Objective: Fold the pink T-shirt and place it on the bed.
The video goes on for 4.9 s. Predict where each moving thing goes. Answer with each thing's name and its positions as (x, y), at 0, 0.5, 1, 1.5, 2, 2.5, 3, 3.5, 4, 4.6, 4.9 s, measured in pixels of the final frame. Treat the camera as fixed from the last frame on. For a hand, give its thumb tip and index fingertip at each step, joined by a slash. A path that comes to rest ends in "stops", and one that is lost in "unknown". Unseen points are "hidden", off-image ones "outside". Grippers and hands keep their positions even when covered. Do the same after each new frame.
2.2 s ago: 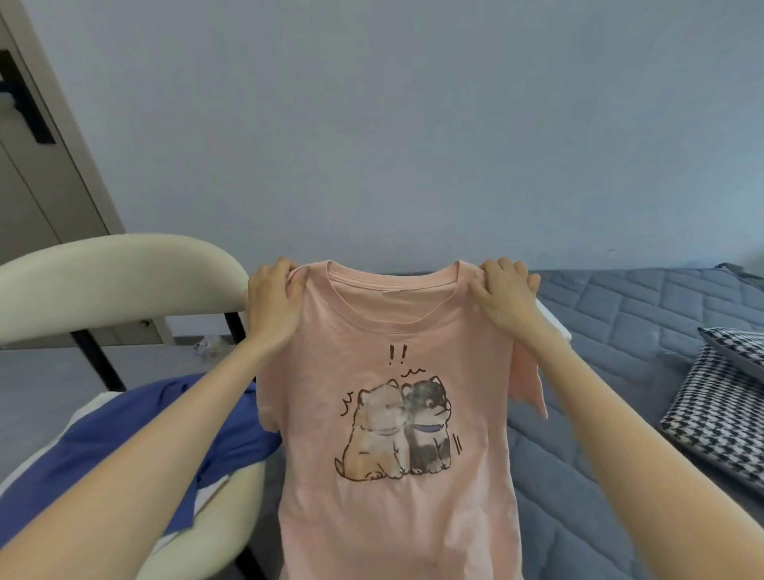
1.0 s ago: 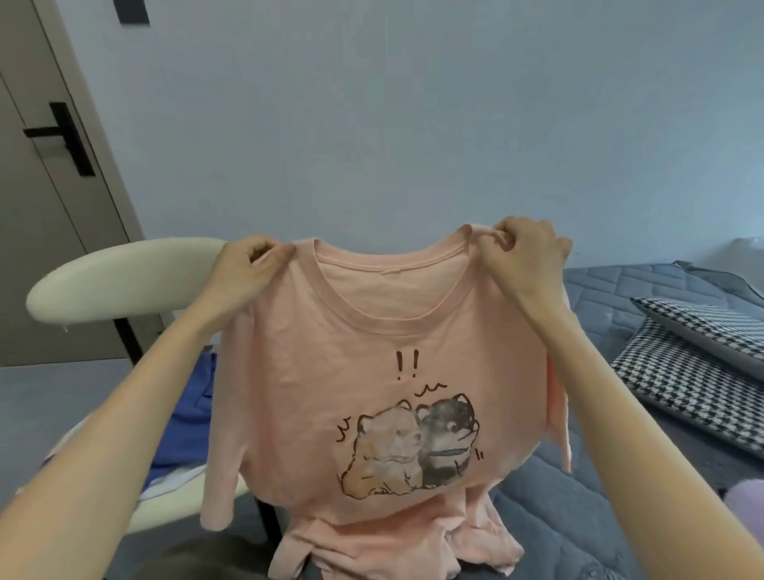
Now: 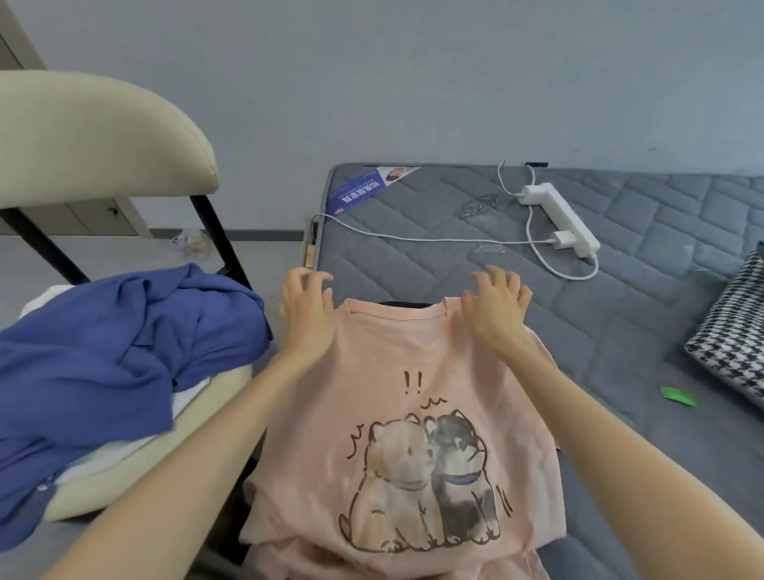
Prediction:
pink T-shirt with dog print: (408, 445) (412, 449) (409, 457) (427, 450) (422, 443) (424, 451) (418, 459) (414, 465) (416, 469) (418, 452) (416, 449)
left hand: (325, 288)/(328, 276) (387, 378)/(367, 348) (458, 400)/(440, 358) (463, 405)/(443, 361) (463, 405)/(444, 362) (462, 408)/(441, 363) (462, 447)/(422, 377) (454, 470)/(420, 387) (319, 406)/(308, 379) (265, 455)/(285, 472) (274, 458)/(275, 471)
right hand: (472, 291)/(473, 275) (463, 375)/(466, 347) (576, 410)/(598, 418) (650, 341)/(647, 343) (616, 400)/(610, 434) (635, 402)/(623, 412) (492, 395)/(482, 386) (486, 419)/(486, 381) (407, 390)/(399, 367) (322, 425)/(320, 403) (320, 428)/(319, 402)

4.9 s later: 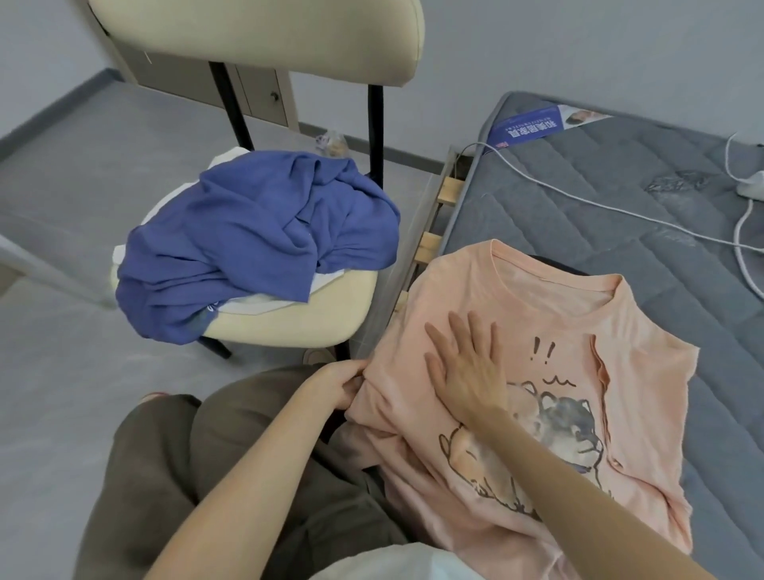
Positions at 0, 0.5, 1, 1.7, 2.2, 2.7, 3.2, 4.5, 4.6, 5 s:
left hand: (381, 363)/(380, 374) (356, 339)/(363, 336) (359, 331)/(366, 331) (333, 292)/(327, 280) (310, 304)/(310, 312) (332, 315)/(362, 361) (338, 262)/(343, 265) (409, 395)/(403, 343) (394, 393)/(396, 356) (382, 360)/(380, 364)
right hand: (433, 353)/(435, 330) (432, 355)/(436, 332) (431, 355)/(434, 332) (365, 352)/(376, 345) (374, 330)/(376, 331) (382, 329)/(386, 328) (391, 343)/(394, 340) (460, 295)/(481, 288) (452, 299)/(468, 290) (417, 283)/(425, 289)

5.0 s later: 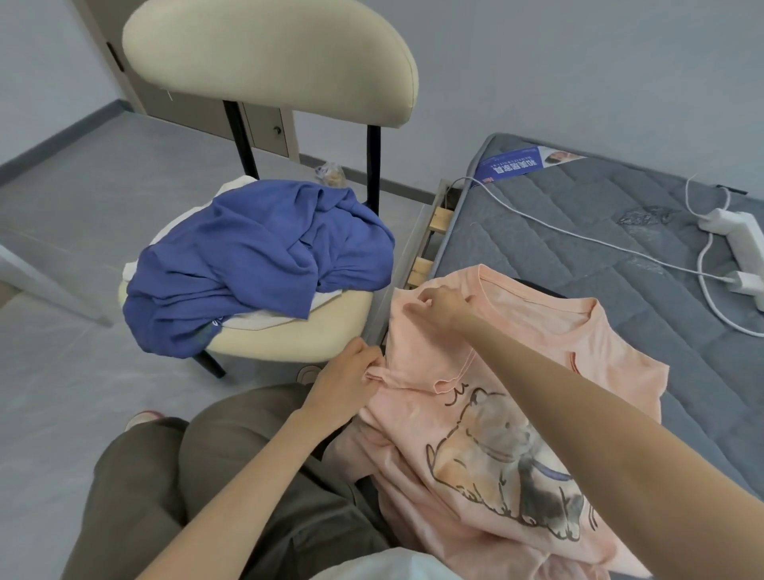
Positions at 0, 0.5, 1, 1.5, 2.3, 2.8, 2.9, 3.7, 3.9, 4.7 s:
pink T-shirt with dog print: (504, 431) (500, 427) (502, 430) (503, 431) (502, 432) (504, 426) (503, 426) (501, 420) (502, 420) (585, 393)
left hand: (377, 372)/(376, 375) (340, 409)/(349, 388) (397, 375)/(393, 362) (395, 367)/(398, 378) (410, 292)/(400, 296) (434, 289)/(411, 277) (435, 294)/(417, 274) (430, 312)/(439, 288) (439, 301)/(439, 298) (600, 202)/(575, 205)
right hand: (410, 302)/(418, 308) (426, 280)/(431, 282) (427, 299)/(430, 316) (455, 324)/(459, 323) (560, 314)/(555, 309) (608, 362)/(601, 355) (604, 367)/(598, 358) (572, 361)/(611, 355) (591, 369)/(609, 386) outside

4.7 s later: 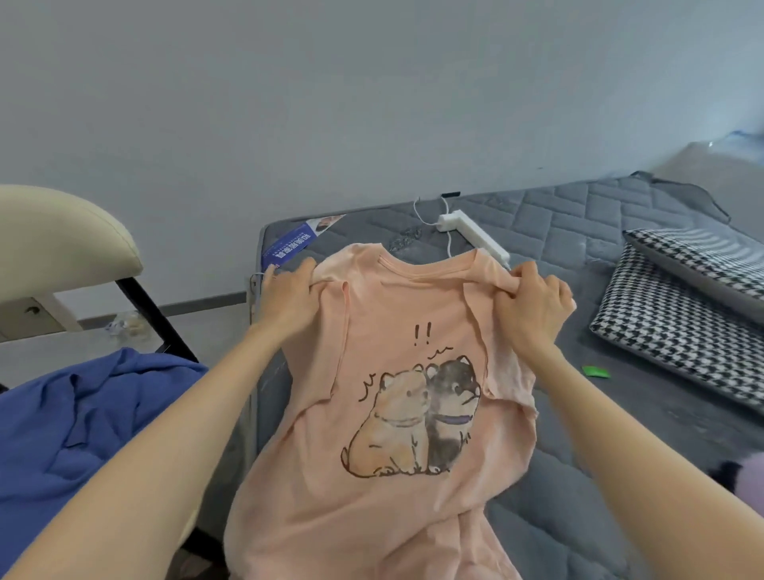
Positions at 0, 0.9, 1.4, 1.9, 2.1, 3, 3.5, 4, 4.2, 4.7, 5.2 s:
pink T-shirt with dog print: (400, 419) (395, 453) (391, 476) (390, 493) (387, 498) (415, 563) (413, 538) (416, 505) (416, 503) (421, 564) (413, 575)
left hand: (324, 270)/(310, 279) (336, 382)/(337, 365) (289, 435)/(282, 460) (328, 477)/(331, 459) (379, 513)/(385, 468) outside outside/(370, 575) outside outside (274, 547)/(284, 540) (205, 559)/(206, 572)
right hand: (512, 292)/(515, 282) (455, 387)/(449, 381) (506, 460)/(519, 449) (485, 512)/(507, 495) (479, 523)/(496, 503) outside outside outside outside outside outside

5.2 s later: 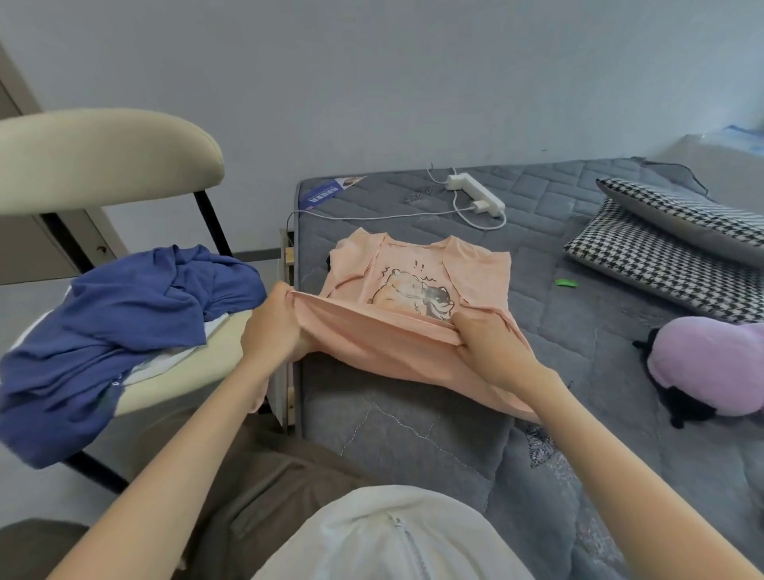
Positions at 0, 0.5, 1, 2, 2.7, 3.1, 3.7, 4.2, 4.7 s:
pink T-shirt with dog print: (412, 317) (409, 322) (419, 308) (419, 306) (411, 294) (414, 303) stops
left hand: (290, 292)/(289, 303) (307, 297)/(310, 296) (340, 254)/(351, 252) (309, 273)/(308, 280) (370, 289)/(369, 265) (377, 314)/(368, 286) (321, 350)/(331, 307) (326, 355)/(346, 315) (335, 363)/(364, 343)
right hand: (457, 337)/(462, 339) (500, 315)/(489, 317) (492, 285)/(493, 297) (387, 300)/(378, 285) (404, 304)/(402, 287) (473, 334)/(476, 318) (464, 378)/(443, 355) (452, 378)/(447, 360) (489, 385)/(471, 363)

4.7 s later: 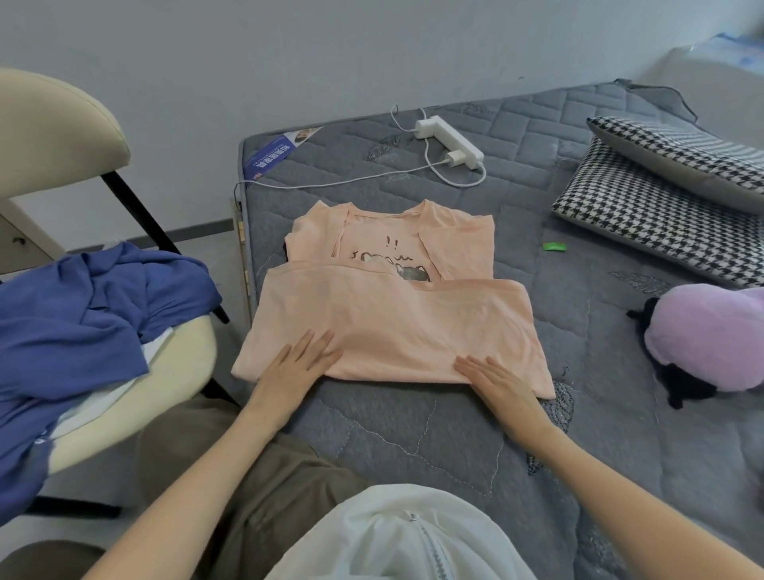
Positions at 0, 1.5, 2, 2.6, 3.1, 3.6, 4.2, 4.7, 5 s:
pink T-shirt with dog print: (392, 301) (396, 226) (393, 245) (393, 249) (391, 234) (391, 244) (391, 234) stops
left hand: (304, 380)/(336, 351) (318, 174)/(331, 166) (343, 233)/(334, 218) (329, 211)/(335, 194) (320, 178)/(323, 180) (350, 219)/(340, 209) (346, 228)/(338, 210) (314, 271)/(308, 255) (298, 276)/(297, 265)
right hand: (480, 387)/(458, 363) (486, 196)/(475, 187) (444, 248)/(452, 234) (462, 213)/(458, 212) (464, 195)/(459, 191) (423, 226)/(423, 213) (423, 239)/(425, 225) (418, 283)/(410, 246) (425, 276)/(410, 254)

